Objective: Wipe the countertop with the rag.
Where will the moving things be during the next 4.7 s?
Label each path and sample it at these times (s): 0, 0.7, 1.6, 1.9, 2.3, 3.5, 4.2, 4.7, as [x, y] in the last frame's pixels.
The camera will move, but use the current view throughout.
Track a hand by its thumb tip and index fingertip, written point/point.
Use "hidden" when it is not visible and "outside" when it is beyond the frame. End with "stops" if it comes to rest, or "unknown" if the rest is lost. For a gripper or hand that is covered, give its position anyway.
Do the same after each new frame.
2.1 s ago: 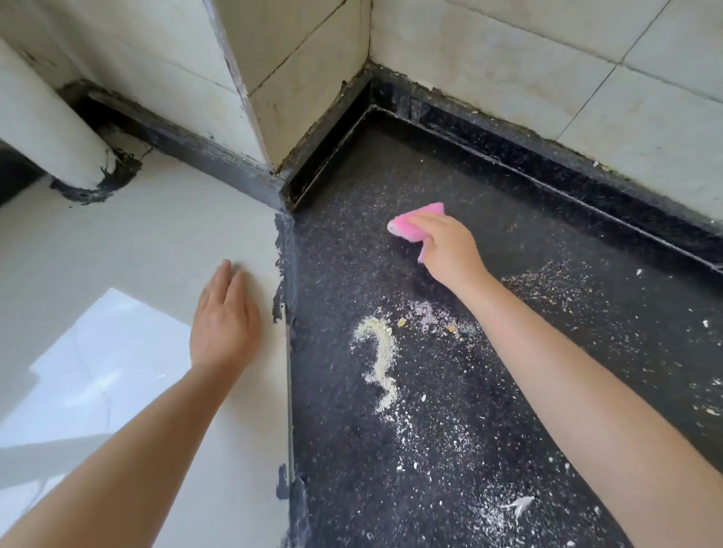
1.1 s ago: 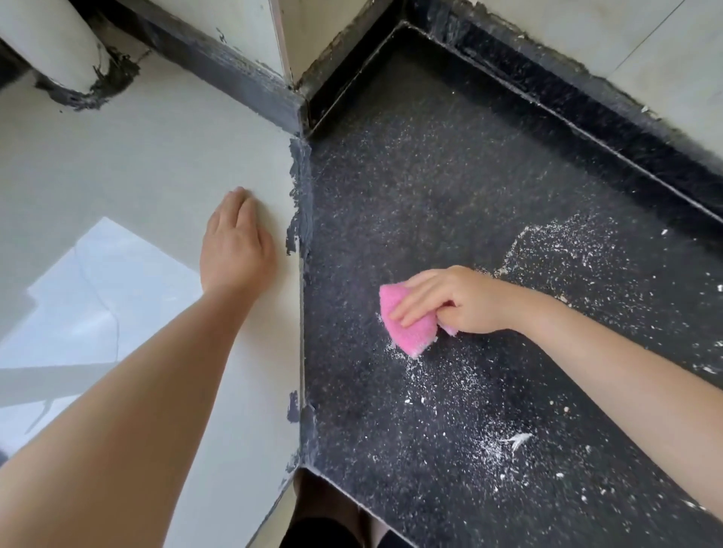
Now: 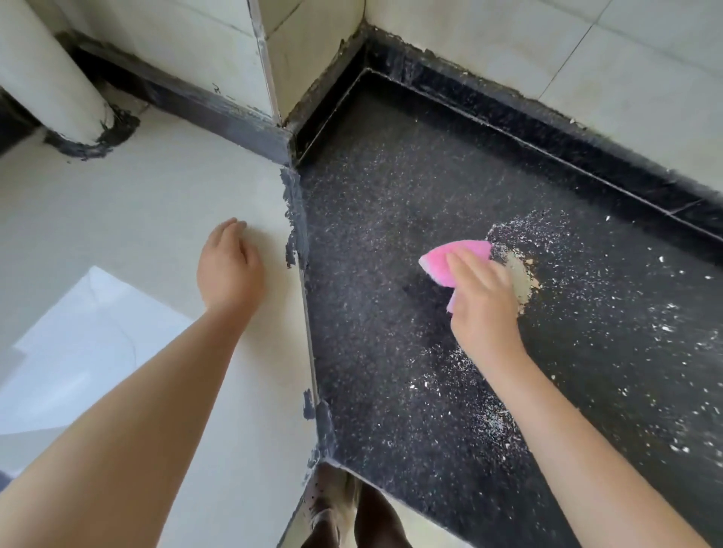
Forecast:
pink rag: [455, 264] [482, 279] [411, 345] [401, 378] [349, 357] [547, 354] [583, 402] [563, 537]
left hand: [234, 242]/[236, 222] [229, 344]/[227, 334] [228, 345]/[223, 320] [229, 342]/[223, 315] [230, 347]/[225, 322] [236, 344]/[231, 304] [414, 407]/[397, 376] [411, 404]/[398, 371]
right hand: [469, 302]/[452, 264] [485, 305]/[479, 263] [423, 394]/[406, 336] [398, 429]/[389, 369] [356, 402]/[333, 357] [552, 384]/[540, 334] [604, 434]/[569, 382] outside/[538, 540]

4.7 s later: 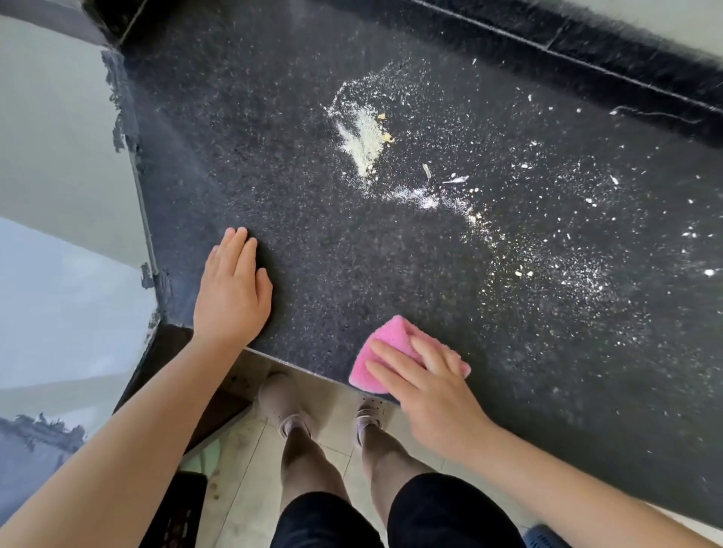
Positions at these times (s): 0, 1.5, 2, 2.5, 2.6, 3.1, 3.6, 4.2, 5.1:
pink rag: [395, 356] [343, 287] [290, 277] [331, 180] [314, 221] [338, 168] [282, 102] outside outside
left hand: [257, 267]/[245, 239] [259, 271]/[245, 249] [248, 269]/[237, 258] [242, 269]/[238, 252] [243, 269]/[240, 259] [231, 227]/[236, 201] [182, 146]/[189, 125] [195, 39]/[187, 7] [196, 34]/outside
right hand: [409, 397]/[372, 361] [348, 339]/[319, 301] [301, 320]/[270, 288] [350, 209]/[323, 174] [337, 263]/[307, 232] [346, 204]/[334, 170] [283, 133]/[275, 90] outside outside

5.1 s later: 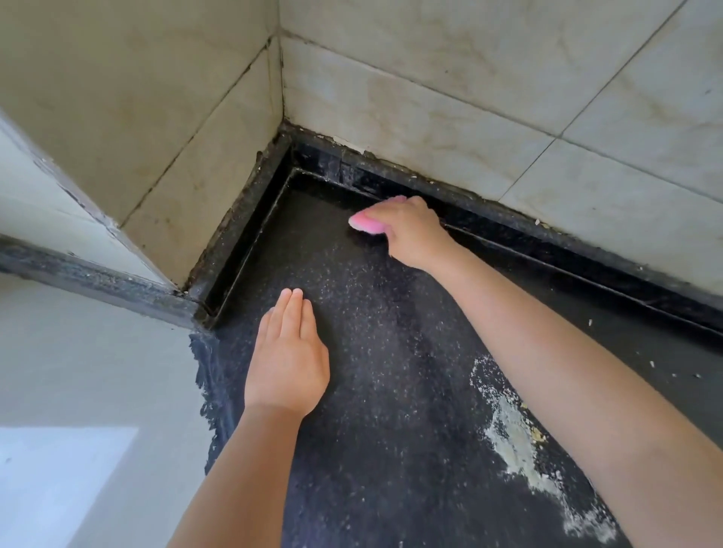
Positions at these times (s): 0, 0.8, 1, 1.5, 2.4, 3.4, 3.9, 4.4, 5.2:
pink rag: [375, 218] [411, 226] [457, 243] [508, 261] [555, 350] [589, 296] [584, 283] [649, 312] [577, 304]
left hand: [316, 320]/[302, 276] [318, 324]/[304, 280] [318, 328]/[303, 290] [342, 328]/[333, 287] [411, 334]/[399, 308] [421, 324]/[406, 293] [412, 330]/[400, 302] stops
right hand: [396, 232]/[351, 216] [429, 248]/[392, 215] [470, 270]/[449, 235] [530, 282]/[494, 247] [562, 352]/[521, 328] [605, 311]/[573, 281] [594, 296]/[567, 265] [660, 320]/[628, 294] [584, 323]/[563, 294]

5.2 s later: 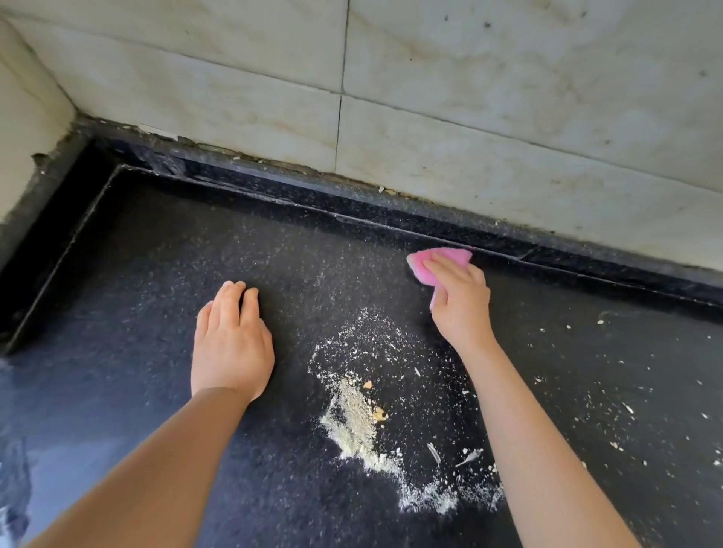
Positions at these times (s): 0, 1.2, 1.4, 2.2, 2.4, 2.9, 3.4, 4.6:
pink rag: [438, 268] [307, 331] [347, 382] [424, 371] [446, 380] [404, 405] [252, 420] [393, 471]
left hand: [251, 325]/[242, 299] [249, 313]/[240, 276] [249, 315]/[242, 281] [251, 316]/[242, 281] [250, 315]/[241, 281] [253, 313]/[242, 281] [162, 410]/[170, 376] [194, 432]/[188, 386]
right hand: [445, 286]/[426, 259] [314, 367]/[289, 341] [355, 398]/[316, 376] [419, 395]/[410, 343] [442, 399]/[433, 347] [399, 436]/[394, 371] [229, 490]/[219, 421] [399, 513]/[370, 457]

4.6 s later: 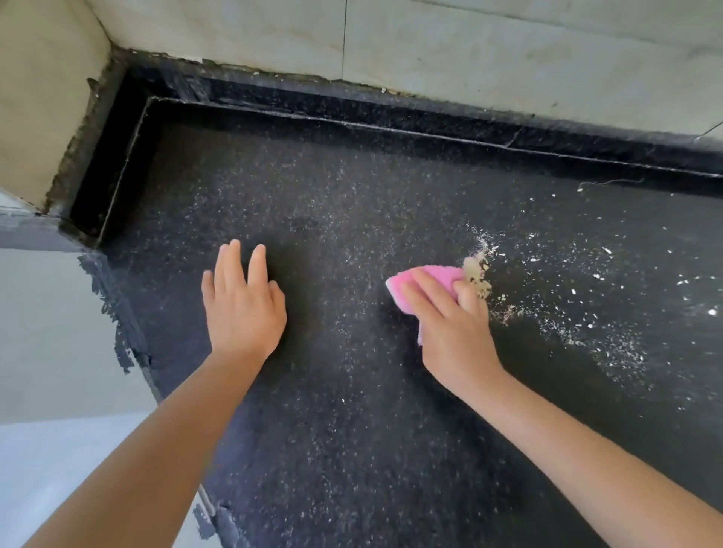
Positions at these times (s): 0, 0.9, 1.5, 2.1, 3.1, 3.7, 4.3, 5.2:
pink rag: [425, 290] [481, 311] [439, 255] [486, 220] [441, 172] [583, 182] [526, 175] [485, 156]
left hand: [263, 289]/[251, 257] [399, 255]/[382, 220] [396, 252]/[383, 219] [397, 250]/[384, 216] [394, 252]/[380, 223] [393, 253]/[377, 227] [397, 254]/[374, 235] [392, 258]/[370, 245]
right hand: [433, 321]/[406, 282] [487, 353]/[469, 304] [437, 292]/[427, 252] [476, 259]/[468, 214] [431, 194]/[423, 157] [581, 209]/[567, 189] [534, 195]/[510, 170] [493, 167]/[471, 159]

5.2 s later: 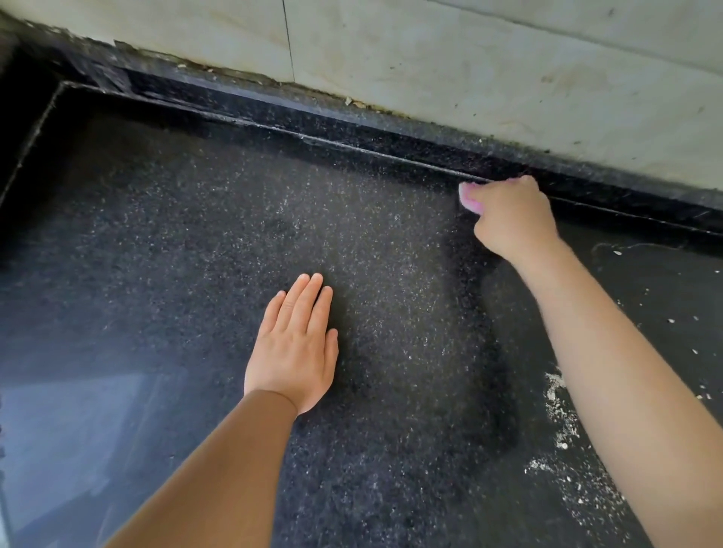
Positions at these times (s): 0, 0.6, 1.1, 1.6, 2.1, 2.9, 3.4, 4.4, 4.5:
pink rag: [476, 197] [491, 205] [493, 219] [414, 260] [585, 253] [598, 244] [469, 232] [587, 310] [534, 341]
left hand: [327, 325]/[311, 297] [328, 324]/[310, 295] [328, 324]/[310, 294] [327, 324]/[309, 294] [329, 326]/[309, 292] [334, 327]/[311, 290] [331, 327]/[314, 290] [414, 372]/[406, 340] [441, 373]/[437, 329]
right hand: [482, 214]/[458, 196] [495, 216]/[481, 214] [507, 232]/[461, 220] [418, 290]/[392, 263] [577, 295]/[556, 265] [595, 279]/[575, 250] [466, 258]/[449, 216] [601, 350]/[566, 307] [546, 381]/[505, 343]

